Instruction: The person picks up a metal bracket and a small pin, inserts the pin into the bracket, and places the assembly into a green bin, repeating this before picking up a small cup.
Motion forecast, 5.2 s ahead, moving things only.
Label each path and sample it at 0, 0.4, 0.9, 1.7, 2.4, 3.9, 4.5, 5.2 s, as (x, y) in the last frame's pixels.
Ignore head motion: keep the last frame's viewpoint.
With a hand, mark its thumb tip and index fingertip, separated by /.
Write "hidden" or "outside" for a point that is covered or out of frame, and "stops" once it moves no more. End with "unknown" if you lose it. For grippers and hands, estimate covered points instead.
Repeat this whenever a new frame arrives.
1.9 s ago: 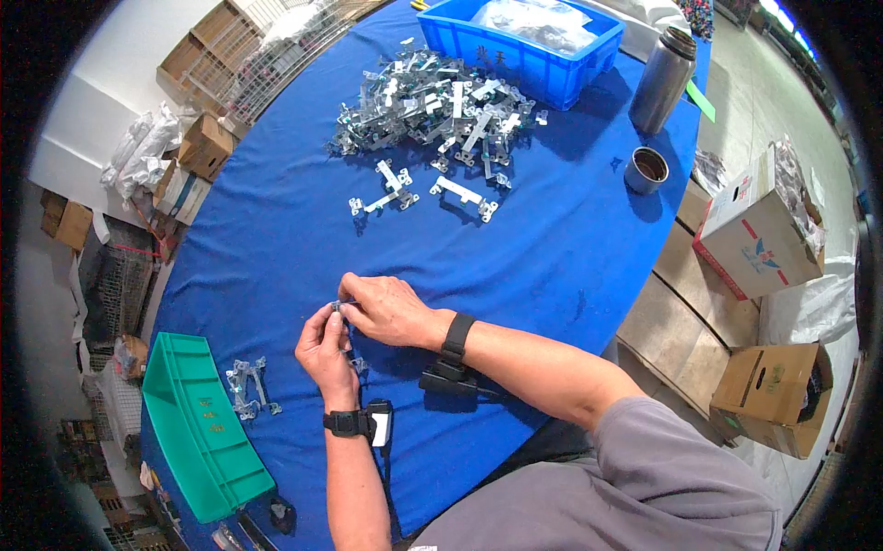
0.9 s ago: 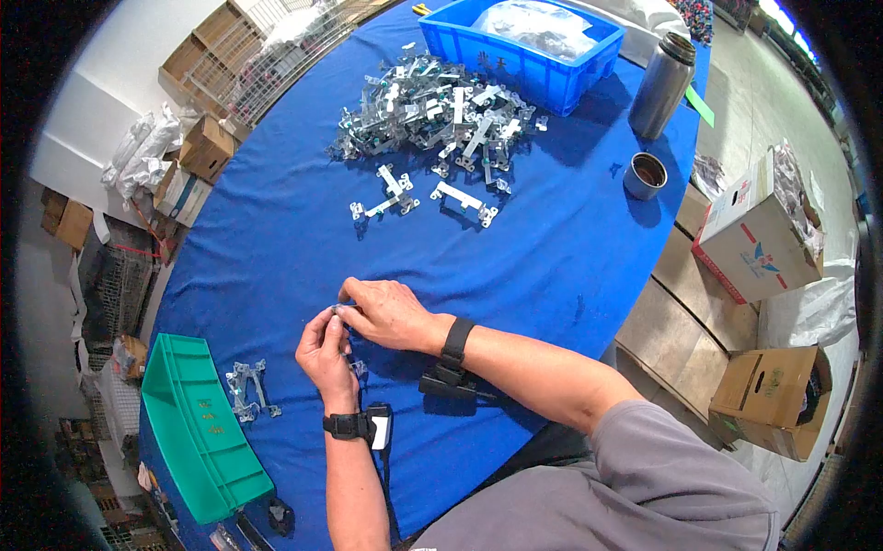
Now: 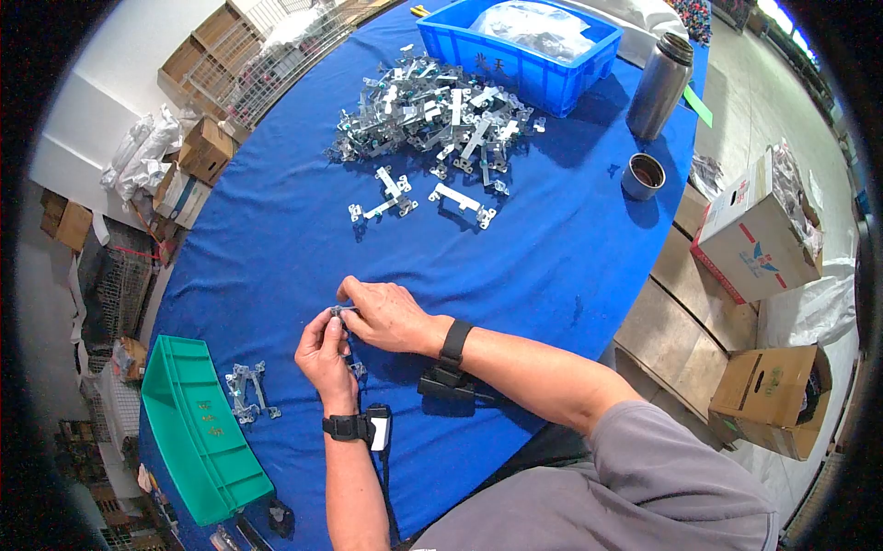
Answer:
silver metal bracket: (344, 346) (344, 345) (349, 346) (252, 392) stops
silver metal bracket: (462, 200) (462, 200) (462, 200) (462, 200) (462, 200) (351, 344) stops
left hand: (334, 317)/(330, 308) (334, 318)/(331, 309) (338, 319)/(335, 309) (270, 370)/(273, 354) (315, 352)/(311, 335) (322, 338)/(315, 316) stops
right hand: (341, 306)/(353, 301) (339, 308)/(352, 303) (347, 306)/(361, 306) (341, 298)/(355, 296) (378, 224)/(386, 224) unknown

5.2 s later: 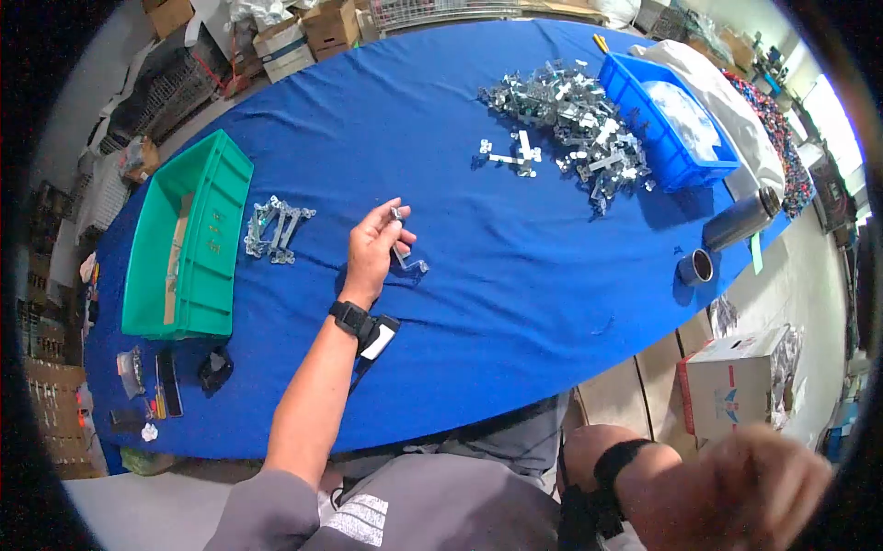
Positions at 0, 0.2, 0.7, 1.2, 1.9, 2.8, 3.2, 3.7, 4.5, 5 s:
thin metal pin: hidden hidden hidden (709, 256) (450, 202) (448, 212) (439, 215) stops
left hand: (398, 220)/(400, 201) (400, 219)/(401, 199) (401, 227)/(403, 206) (399, 218)/(401, 194) (409, 224)/(408, 206) (406, 223)/(407, 211) (405, 225)/(405, 212) (407, 227)/(406, 214) (413, 225)/(412, 213) (418, 224)/(416, 212)

